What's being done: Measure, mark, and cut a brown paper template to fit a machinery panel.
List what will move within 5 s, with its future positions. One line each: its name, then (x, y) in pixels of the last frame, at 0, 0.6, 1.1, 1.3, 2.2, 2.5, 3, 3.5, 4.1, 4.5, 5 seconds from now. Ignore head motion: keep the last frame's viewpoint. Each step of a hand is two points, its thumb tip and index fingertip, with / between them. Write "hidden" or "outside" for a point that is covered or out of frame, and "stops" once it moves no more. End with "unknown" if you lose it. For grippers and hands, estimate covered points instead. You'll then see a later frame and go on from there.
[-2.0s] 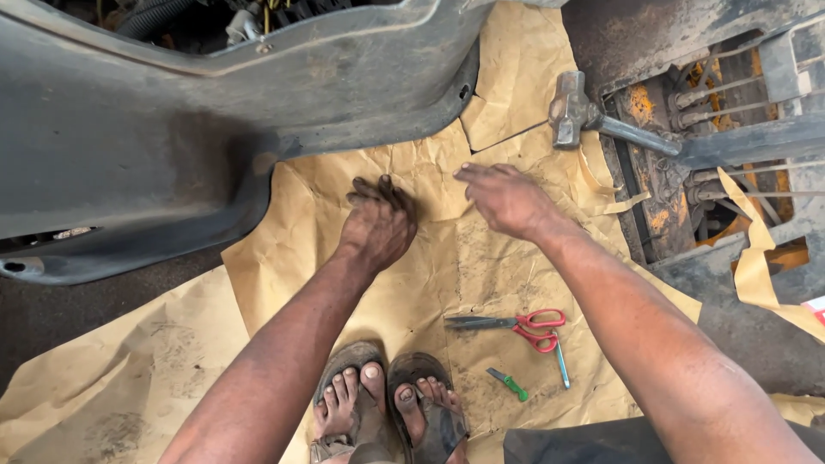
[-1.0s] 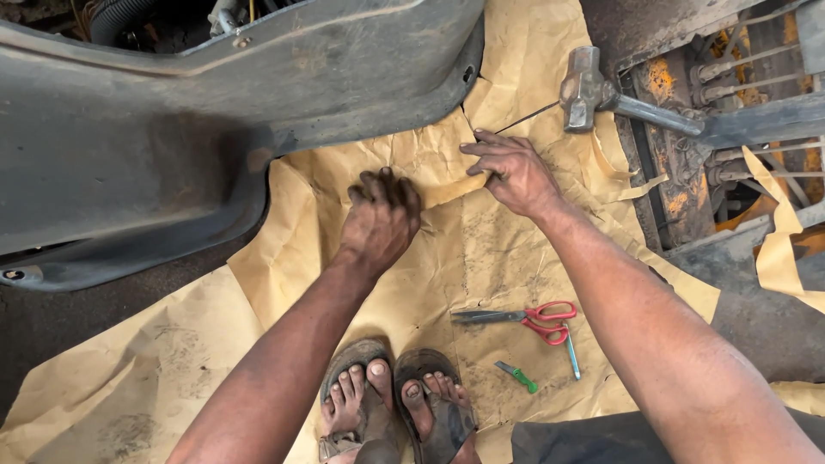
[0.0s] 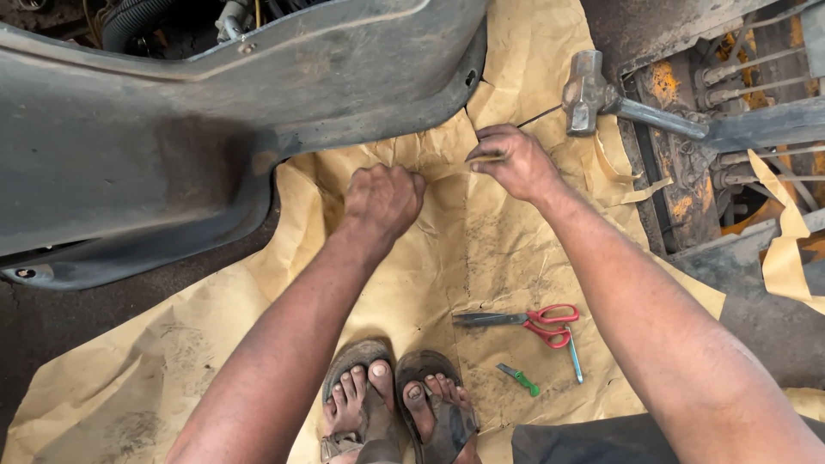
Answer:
cut brown paper template piece: (363, 174) (360, 175) (360, 179) (352, 177) (353, 191) (347, 182) (353, 175) (359, 169) stops
left hand: (392, 207)/(403, 189) (379, 222)/(399, 173) (386, 222)/(399, 175) (364, 231)/(384, 181) (329, 241)/(328, 220) (308, 219)/(318, 216) (304, 209)/(321, 213) (351, 210)/(327, 205) (340, 204)/(325, 200) (343, 197)/(323, 194) (345, 198)/(324, 195)
right hand: (471, 171)/(469, 158) (476, 193)/(469, 171) (449, 194)/(426, 172) (453, 190)/(432, 173) (458, 197)/(441, 176) (456, 182)/(448, 173) (456, 170)/(449, 147) (443, 147)/(451, 138) (446, 128)/(449, 122) (445, 127)/(451, 127) (452, 148)/(459, 143)

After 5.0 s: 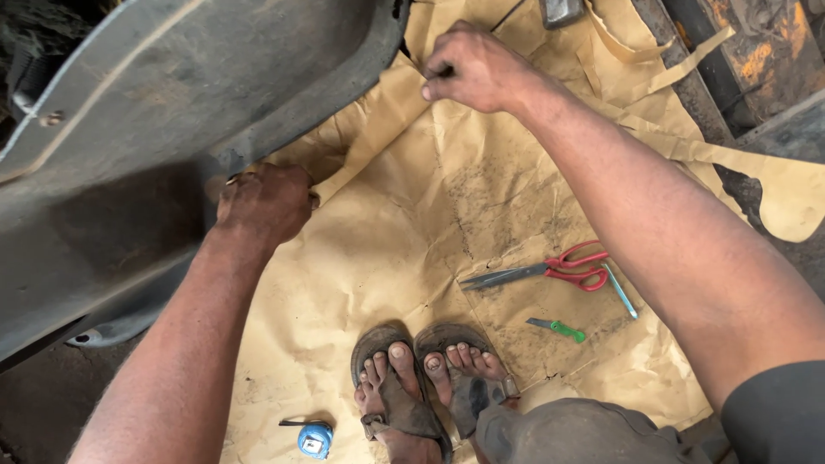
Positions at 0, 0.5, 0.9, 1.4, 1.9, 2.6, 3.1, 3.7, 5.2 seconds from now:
cut brown paper template piece: (325, 165) (329, 162) (328, 161) (328, 163) (326, 166) (325, 165) (289, 189) (305, 196) (297, 203)
left hand: (314, 204)/(298, 206) (313, 201)/(297, 204) (314, 199)/(295, 199) (315, 203)/(298, 195) (319, 207)/(298, 197) (319, 206)/(301, 201) (350, 193)/(354, 129) (447, 187)/(395, 141) (420, 221)/(357, 176)
right hand: (423, 99)/(433, 88) (417, 92)/(431, 82) (418, 94)/(440, 80) (419, 90)/(424, 65) (427, 104)/(416, 91) (402, 125)/(418, 99) (401, 124)/(413, 102) (399, 128)/(409, 104) (405, 121)/(408, 105)

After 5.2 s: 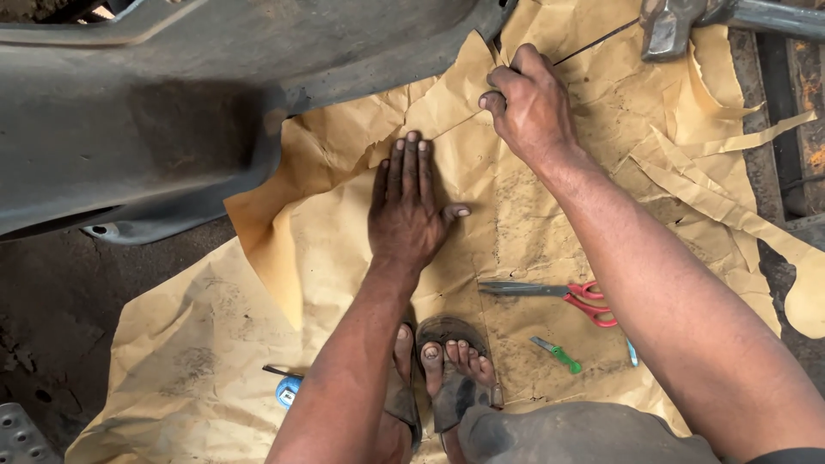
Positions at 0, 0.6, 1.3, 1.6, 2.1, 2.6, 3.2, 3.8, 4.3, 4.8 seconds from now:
cut brown paper template piece: (355, 148) (360, 148) (364, 165) (367, 160) (374, 203) (344, 350) (338, 217) (362, 166) (356, 172) (356, 171)
left hand: (472, 203)/(423, 140) (448, 212)/(424, 158) (385, 203)/(388, 186) (406, 212)/(394, 166) (312, 201)/(290, 150) (271, 353)/(270, 341) (262, 228)/(244, 209) (282, 173)/(280, 139) (279, 174)/(274, 144) (282, 181)/(268, 137)
right hand: (484, 99)/(493, 84) (487, 98)/(495, 73) (506, 182)/(506, 165) (518, 187)/(513, 184) (494, 218)/(501, 189) (486, 335)/(479, 326) (498, 188)/(494, 167) (495, 117)/(499, 98) (497, 101)/(472, 73) (454, 192)/(445, 110)

